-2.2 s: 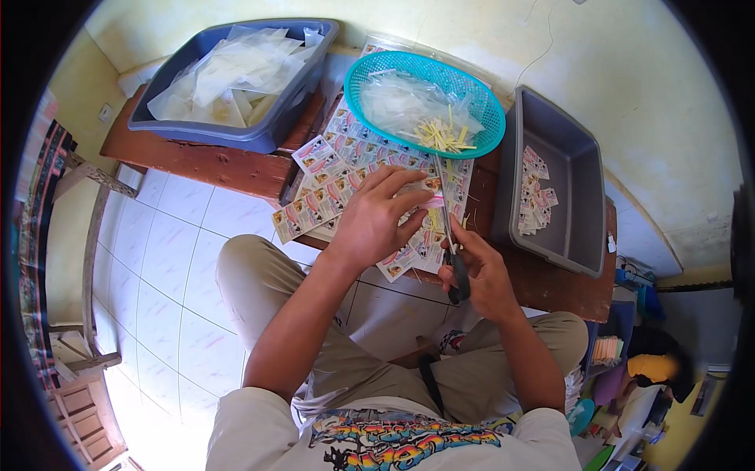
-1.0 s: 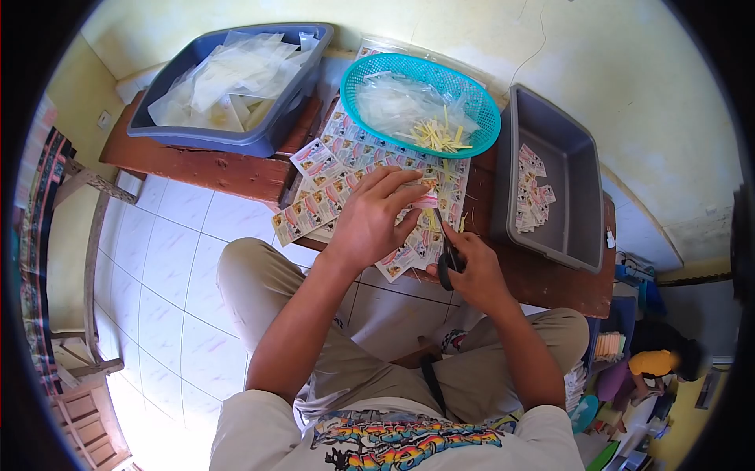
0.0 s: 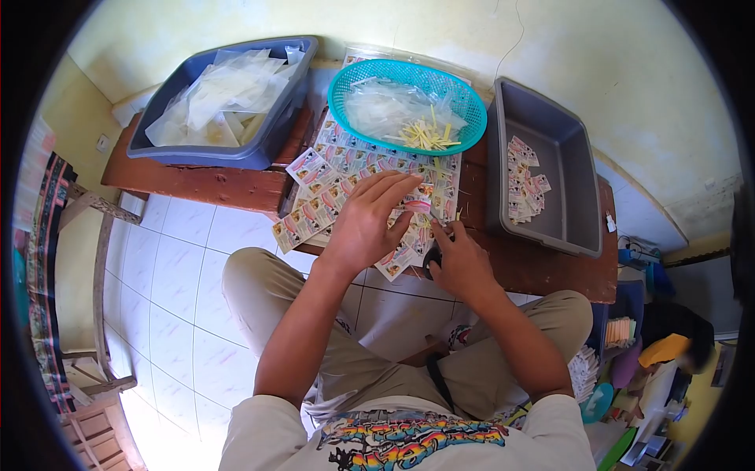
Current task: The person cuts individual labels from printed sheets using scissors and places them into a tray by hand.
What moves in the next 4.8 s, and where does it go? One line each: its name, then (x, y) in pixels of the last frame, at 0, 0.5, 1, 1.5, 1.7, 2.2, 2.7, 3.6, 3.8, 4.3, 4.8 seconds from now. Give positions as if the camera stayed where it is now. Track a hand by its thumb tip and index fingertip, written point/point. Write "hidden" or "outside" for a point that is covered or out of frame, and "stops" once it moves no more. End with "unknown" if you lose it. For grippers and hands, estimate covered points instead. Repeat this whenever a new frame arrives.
single printed label: (415, 203) (427, 210) (436, 197) (429, 185) (429, 185) (425, 188) (416, 187) (402, 178) (398, 174) (407, 172) (409, 173)
left hand: (408, 214)/(421, 178) (415, 220)/(435, 181) (411, 206)/(427, 174) (417, 198)/(410, 170) (417, 197)/(410, 171) (414, 197)/(408, 177) (405, 194)/(401, 179) (392, 186)/(385, 169) (389, 183)/(381, 167) (399, 183)/(388, 166) unknown
right hand: (435, 265)/(437, 223) (449, 212)/(450, 193) (447, 202)/(445, 196) (441, 200)/(443, 193) (442, 199)/(444, 193) (438, 205)/(440, 198) (442, 257)/(450, 227) (442, 267)/(450, 222) (432, 273)/(447, 219) (424, 279)/(433, 214) (422, 274)/(432, 210)

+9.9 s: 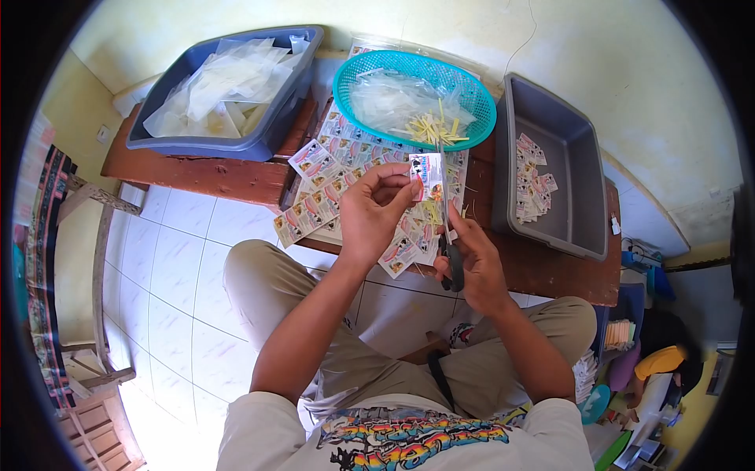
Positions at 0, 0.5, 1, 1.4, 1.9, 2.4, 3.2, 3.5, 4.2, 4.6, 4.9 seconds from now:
single printed label: (426, 177) (426, 176) (427, 176) (426, 176) (427, 178) (426, 177) (425, 177) (422, 176) (427, 181) (429, 188) (432, 198)
right hand: (432, 262)/(447, 203) (430, 262)/(447, 204) (431, 261)/(448, 204) (431, 264)/(448, 204) (430, 263)/(446, 205) (432, 261)/(447, 204) (429, 261)/(446, 204) (434, 254)/(452, 200) (450, 261)/(448, 221) (449, 245)/(450, 210) (449, 208)/(448, 193)

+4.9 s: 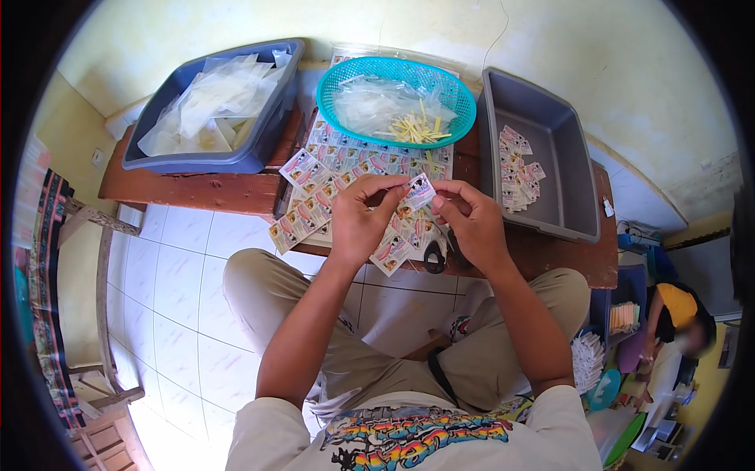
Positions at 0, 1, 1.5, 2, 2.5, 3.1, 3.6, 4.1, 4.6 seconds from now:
single printed label: (416, 193) (404, 185) (415, 186) (399, 183) (405, 177) stops
left hand: (400, 190)/(403, 180) (401, 205)/(402, 174) (412, 206)/(415, 177) (397, 203)/(399, 172) (402, 195)/(405, 167) (403, 197)/(406, 168) unknown
right hand: (434, 201)/(432, 188) (432, 238)/(437, 211) (439, 255)/(443, 213) (447, 259)/(454, 212) (434, 267)/(438, 208) (429, 264)/(434, 203) stops

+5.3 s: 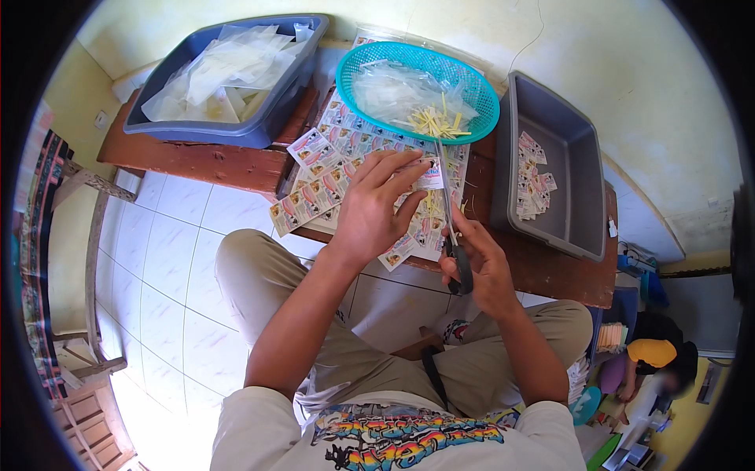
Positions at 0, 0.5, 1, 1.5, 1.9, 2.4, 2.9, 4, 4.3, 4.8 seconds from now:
single printed label: (425, 174) (425, 175) (426, 175) (431, 175) (439, 177) (454, 183) (527, 200) (552, 166) (549, 166) (548, 175)
right hand: (437, 264)/(451, 204) (437, 264)/(449, 204) (442, 256)/(455, 200) (442, 252)/(450, 209) (447, 251)/(448, 211) (447, 252)/(448, 213) (547, 214)/(547, 187) (559, 175)/(557, 161) (556, 178)/(555, 162) (559, 181)/(564, 167)

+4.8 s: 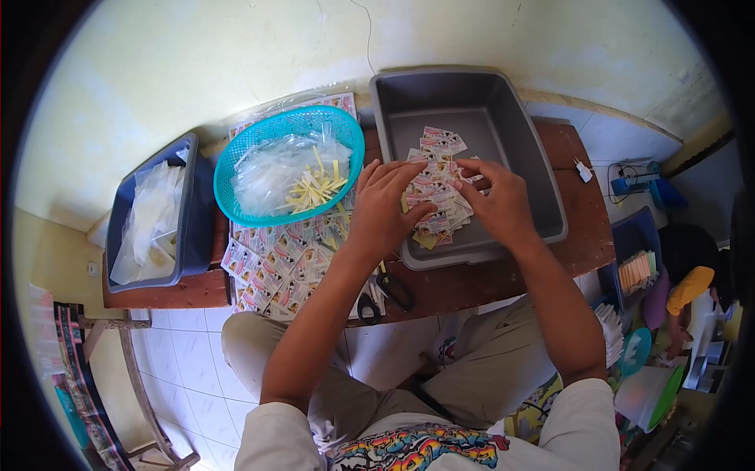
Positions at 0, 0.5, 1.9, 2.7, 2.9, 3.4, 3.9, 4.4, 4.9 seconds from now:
black-handled scissors: (373, 270) (373, 270) (373, 270) (373, 270) (367, 260) (372, 258) (372, 254) (371, 256) (356, 277)
single printed label: (438, 186) (422, 198) hidden hidden hidden hidden hidden hidden hidden
strip of printed labels: (294, 280) (294, 280) (294, 280) (278, 279) (278, 279) (280, 280) (281, 279) (279, 279) (273, 280)
left hand: (431, 206)/(424, 164) (418, 217)/(409, 179) (288, 286)/(268, 266) (287, 288)/(265, 266) (289, 287)/(266, 265) (289, 291)/(267, 267) (287, 294)/(265, 270) (285, 297)/(261, 272) (276, 299)/(250, 276)
right hand: (458, 182)/(459, 161) (444, 191)/(442, 164) (339, 307)/(326, 291) (355, 312)/(341, 292) (366, 311)/(352, 289) (370, 310)/(358, 272) (375, 307)/(358, 266) (365, 315)/(354, 267) (340, 344)/(326, 288)

